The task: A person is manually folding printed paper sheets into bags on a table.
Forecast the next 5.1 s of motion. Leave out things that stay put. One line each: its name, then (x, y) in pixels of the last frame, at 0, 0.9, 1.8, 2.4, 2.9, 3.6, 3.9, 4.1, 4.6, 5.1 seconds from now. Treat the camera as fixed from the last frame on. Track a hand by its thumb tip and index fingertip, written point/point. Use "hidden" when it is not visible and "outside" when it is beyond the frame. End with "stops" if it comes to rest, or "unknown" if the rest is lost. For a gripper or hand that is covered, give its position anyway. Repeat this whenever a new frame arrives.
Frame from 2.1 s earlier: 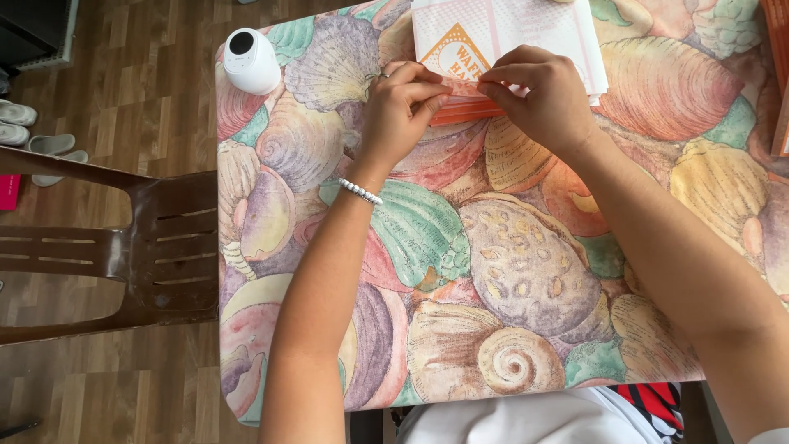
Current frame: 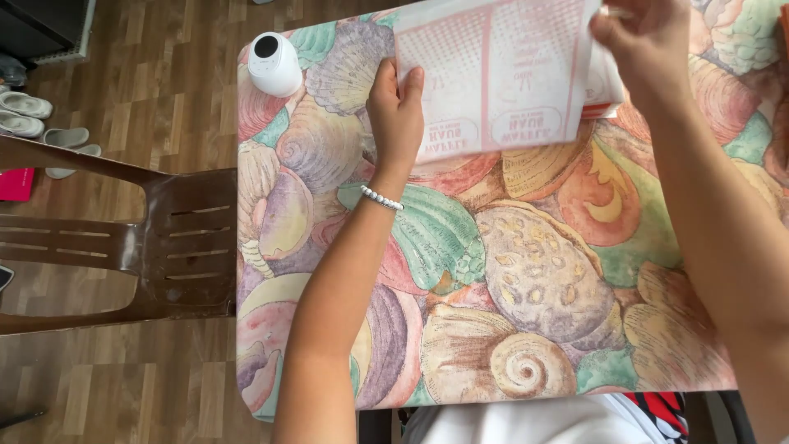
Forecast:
orange and white printed waffle paper sheet: (491, 76) (574, 100) (583, 114) (586, 113) (576, 141) (572, 264) stops
left hand: (420, 68)/(411, 91) (490, 113)/(486, 97) (487, 125)/(487, 110) (489, 131)/(489, 125) (488, 142)/(482, 119) (497, 198)/(500, 185) (495, 195)/(497, 191) (495, 196)/(497, 195) (486, 192)/(481, 202) (507, 200)/(484, 210)
right hand: (583, 38)/outside (632, 133)/(650, 96) (635, 134)/(645, 113) (651, 122)/(695, 85) (570, 84)/(598, 85) (549, 198)/(542, 195) (545, 196)/(539, 187) (546, 195)/(542, 187) (564, 201)/(539, 196) (554, 210)/(536, 200)

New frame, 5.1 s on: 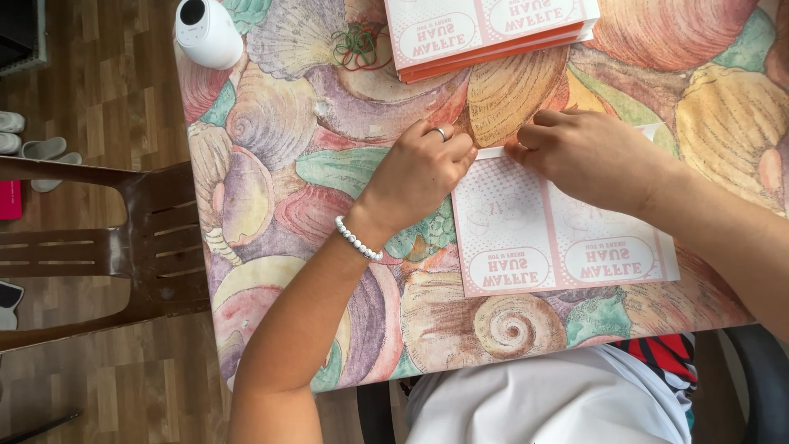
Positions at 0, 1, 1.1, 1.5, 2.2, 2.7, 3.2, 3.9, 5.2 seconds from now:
left hand: (477, 153)/(455, 167) (469, 160)/(484, 150) (479, 177)/(500, 148) (477, 185)/(496, 150) (482, 176)/(512, 146) (497, 179)/(532, 144) (519, 169)/(552, 139) (524, 168)/(555, 142) (561, 179)/(549, 128)
right hand: (533, 159)/(513, 149) (536, 154)/(506, 156) (535, 152)/(526, 158) (565, 154)/(526, 146) (608, 141)/(552, 137) (617, 144)/(591, 142) (620, 146)/(585, 136) (594, 153)/(580, 148) (645, 135)/(630, 140)

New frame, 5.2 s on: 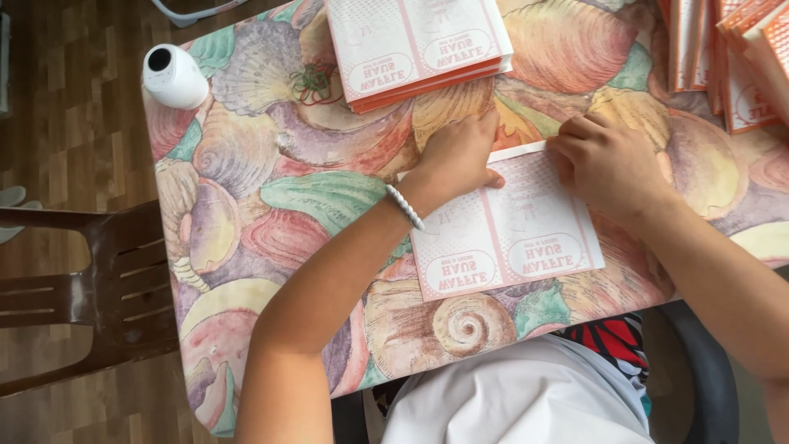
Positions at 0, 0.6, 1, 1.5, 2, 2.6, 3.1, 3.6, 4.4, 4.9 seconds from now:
orange and white printed waffle paper sheet: (497, 220) (550, 121) (503, 131) (508, 181) (484, 221) stops
left hand: (501, 190)/(485, 147) (460, 137)/(464, 117) (441, 152)/(449, 146) (452, 193)/(453, 183) (412, 199)/(399, 171) (415, 198)/(399, 163) (415, 200)/(396, 152) (414, 200)/(400, 163) (414, 200)/(394, 158) (413, 196)/(421, 151)
right hand: (563, 147)/(552, 153) (754, 16)/(626, 42) (529, 54)/outside (421, 76)/(421, 84) (412, 152)/(407, 144) (412, 155)/(407, 149) (412, 164)/(417, 164) (434, 167)/(443, 175) (429, 168)/(436, 172) (513, 147)/(484, 153)

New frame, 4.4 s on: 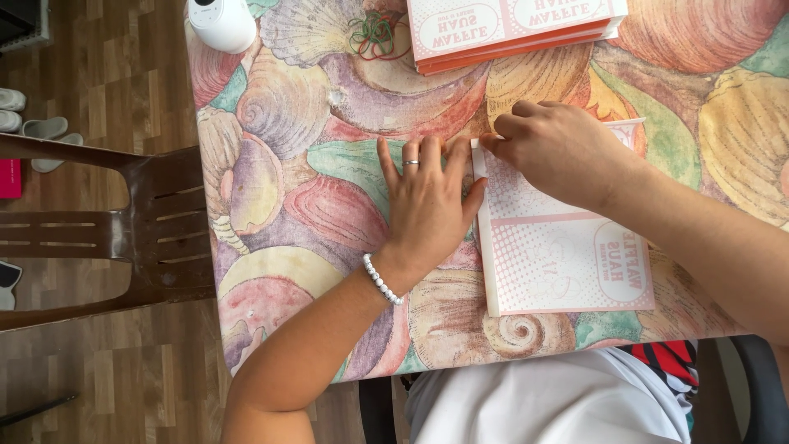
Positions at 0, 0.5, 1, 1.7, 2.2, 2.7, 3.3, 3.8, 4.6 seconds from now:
orange and white printed waffle paper sheet: (563, 218) (562, 218) (563, 218) (568, 217) (567, 217) (566, 219) (565, 217) (560, 218) (579, 157)
left hand: (482, 183)/(466, 133) (480, 179)/(500, 129) (490, 183)/(512, 134) (492, 168)/(523, 135) (504, 160)/(541, 131) (502, 162)/(543, 134) (496, 151)/(520, 143) (508, 149)/(499, 132) (521, 114)/(507, 83)
right hand: (505, 149)/(511, 154) (608, 133)/(571, 137) (604, 140)/(555, 130) (606, 140)/(555, 123) (604, 139)/(556, 128) (633, 145)/(605, 138) (603, 134)/(582, 138) (640, 128)/(611, 134) (619, 131)/(623, 106)

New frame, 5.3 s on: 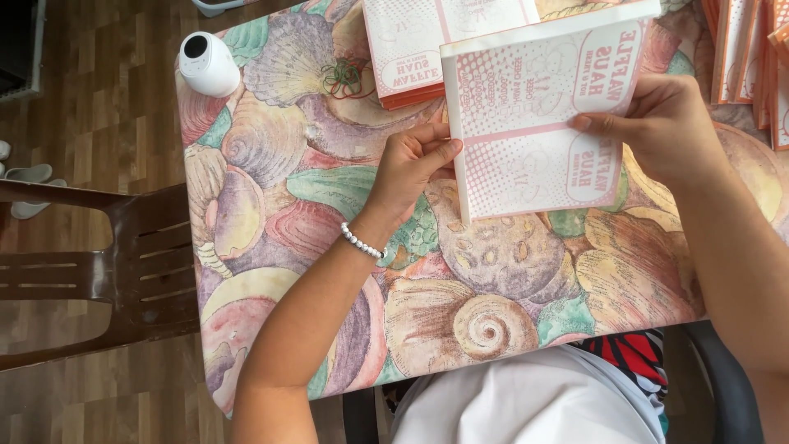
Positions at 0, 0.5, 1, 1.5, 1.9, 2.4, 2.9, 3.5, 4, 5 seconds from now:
orange and white printed waffle paper sheet: (540, 128) (539, 154) (498, 169) (541, 158) (534, 167) (527, 167) (510, 177) (495, 164) (487, 178) (499, 158)
left hand: (461, 147)/(467, 131) (442, 124)/(440, 123) (465, 124)/(473, 106) (487, 150)/(481, 119) (481, 145)/(483, 121) (478, 142)/(478, 126) (466, 138)/(469, 130) (467, 151)/(470, 151) (456, 140)/(449, 147) (452, 141)/(446, 144)
right hand: (579, 126)/(580, 101) (626, 127)/(588, 121) (529, 192)/(525, 65) (536, 141)/(549, 77) (532, 151)/(545, 90) (525, 154)/(543, 133) (542, 160)/(573, 85) (505, 198)/(520, 161) (527, 214)/(527, 166) (580, 135)/(591, 127)

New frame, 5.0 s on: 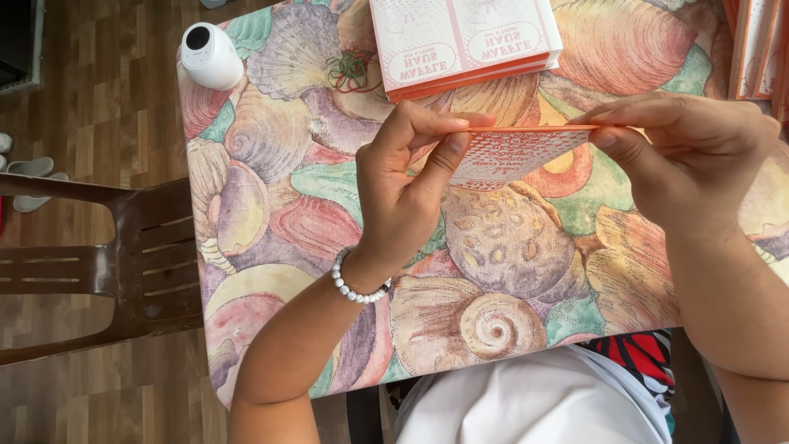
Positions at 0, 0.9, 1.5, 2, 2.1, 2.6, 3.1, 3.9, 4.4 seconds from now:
orange and white printed waffle paper sheet: (512, 152) (524, 159) (550, 198) (514, 162) (510, 151) (551, 166) stops
left hand: (465, 134)/(458, 137) (466, 130)/(461, 134) (493, 153)/(490, 154) (454, 129)/(452, 116) (452, 129)/(454, 121) (478, 153)/(478, 149) (505, 200)/(515, 157) (513, 214)/(515, 157) (514, 215)/(517, 158)
right hand: (595, 129)/(606, 120) (595, 137)/(616, 139) (631, 131)/(650, 119) (464, 176)/(483, 140) (450, 181)/(469, 167) (523, 200)/(517, 199) (545, 222)/(526, 214) (600, 213)/(581, 205) (568, 180)/(552, 168)

